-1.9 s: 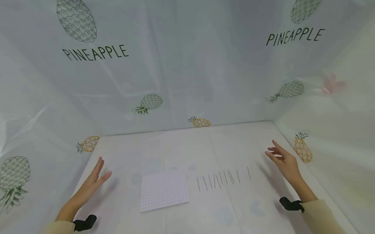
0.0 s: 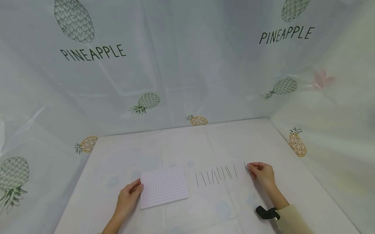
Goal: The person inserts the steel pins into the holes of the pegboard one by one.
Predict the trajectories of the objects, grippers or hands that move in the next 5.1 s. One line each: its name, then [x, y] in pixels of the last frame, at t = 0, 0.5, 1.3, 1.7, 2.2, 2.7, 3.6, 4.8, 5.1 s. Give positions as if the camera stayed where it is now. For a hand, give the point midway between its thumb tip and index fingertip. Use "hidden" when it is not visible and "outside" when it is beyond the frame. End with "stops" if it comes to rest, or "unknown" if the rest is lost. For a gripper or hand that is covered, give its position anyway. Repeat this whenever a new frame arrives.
thin steel pin: [246, 168] [246, 168] [245, 167] [245, 166] [245, 166] [245, 166] [245, 166] [240, 162] [235, 161]
right hand: [252, 167] [251, 168] [249, 170] [250, 170] [250, 170] [250, 169] [250, 170] [243, 165] [238, 163]

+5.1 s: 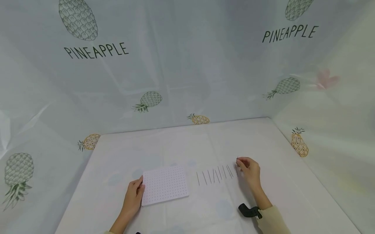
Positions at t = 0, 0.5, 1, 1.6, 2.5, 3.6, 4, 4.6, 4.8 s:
thin steel pin: [237, 160] [225, 160] [214, 161] [195, 165] [169, 172] [152, 178] stops
right hand: [240, 162] [227, 161] [216, 163] [196, 166] [169, 172] [150, 180] stops

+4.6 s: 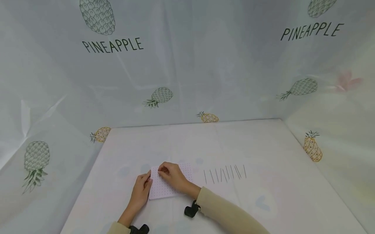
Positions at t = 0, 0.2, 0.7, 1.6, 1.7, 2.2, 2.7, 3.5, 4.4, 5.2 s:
right hand: [157, 174] [157, 174] [158, 174] [162, 173] [163, 172] [176, 163] [201, 157] [236, 161] [249, 171] [249, 174]

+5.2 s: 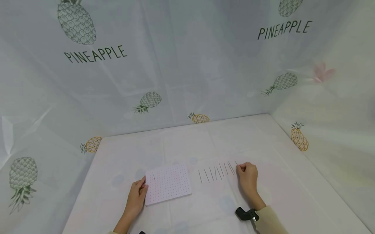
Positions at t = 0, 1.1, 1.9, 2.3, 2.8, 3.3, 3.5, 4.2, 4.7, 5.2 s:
thin steel pin: [237, 165] [239, 161] [227, 158] [218, 158] [204, 161] [186, 161] [178, 163] [160, 173] [156, 176] [155, 176]
right hand: [241, 169] [244, 165] [229, 161] [221, 161] [207, 162] [187, 163] [180, 164] [159, 175] [155, 178] [155, 178]

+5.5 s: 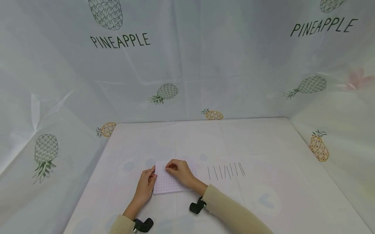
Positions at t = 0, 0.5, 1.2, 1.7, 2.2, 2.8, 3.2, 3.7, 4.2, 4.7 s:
right hand: [165, 171] [166, 171] [180, 163] [195, 161] [215, 158] [229, 161] [241, 162] [250, 167] [248, 170] [247, 172]

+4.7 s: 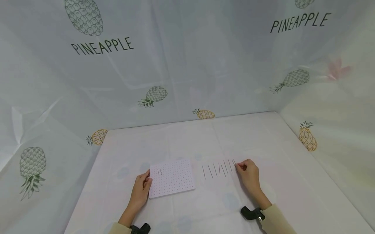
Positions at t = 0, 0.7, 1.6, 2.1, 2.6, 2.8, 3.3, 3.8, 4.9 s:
thin steel pin: [236, 164] [236, 164] [237, 161] [230, 156] [222, 155] [218, 155] [205, 156] [190, 158] [163, 169]
right hand: [240, 168] [241, 167] [241, 164] [234, 160] [225, 158] [220, 157] [208, 156] [193, 158] [164, 171]

